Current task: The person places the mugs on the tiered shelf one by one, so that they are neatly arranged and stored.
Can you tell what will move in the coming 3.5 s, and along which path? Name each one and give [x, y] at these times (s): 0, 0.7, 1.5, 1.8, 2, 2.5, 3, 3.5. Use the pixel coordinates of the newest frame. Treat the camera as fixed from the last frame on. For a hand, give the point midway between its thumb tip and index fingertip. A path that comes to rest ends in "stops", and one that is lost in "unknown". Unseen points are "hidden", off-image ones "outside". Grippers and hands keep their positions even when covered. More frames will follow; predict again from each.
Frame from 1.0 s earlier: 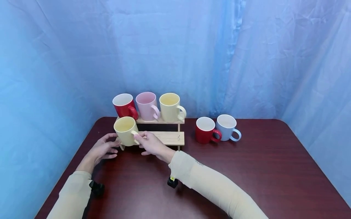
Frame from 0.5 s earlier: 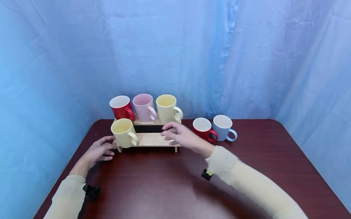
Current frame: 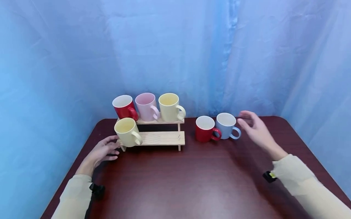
light blue mug: [225, 126] [225, 126] [225, 126] [225, 126] [226, 126] [229, 124] [228, 111] [193, 121]
right hand: [240, 117] [237, 129] [236, 131] [236, 132] [236, 132] [240, 128] [241, 120] [208, 128]

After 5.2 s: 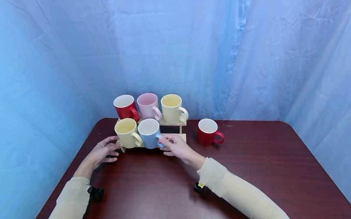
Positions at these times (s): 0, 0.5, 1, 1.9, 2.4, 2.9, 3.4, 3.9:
red mug with white interior: [207, 132] [207, 132] [207, 132] [207, 132] [209, 133] [209, 133] [210, 136] [202, 138]
right hand: [162, 141] [163, 141] [196, 134] [223, 136] [220, 138] [221, 140] [220, 144] [216, 146]

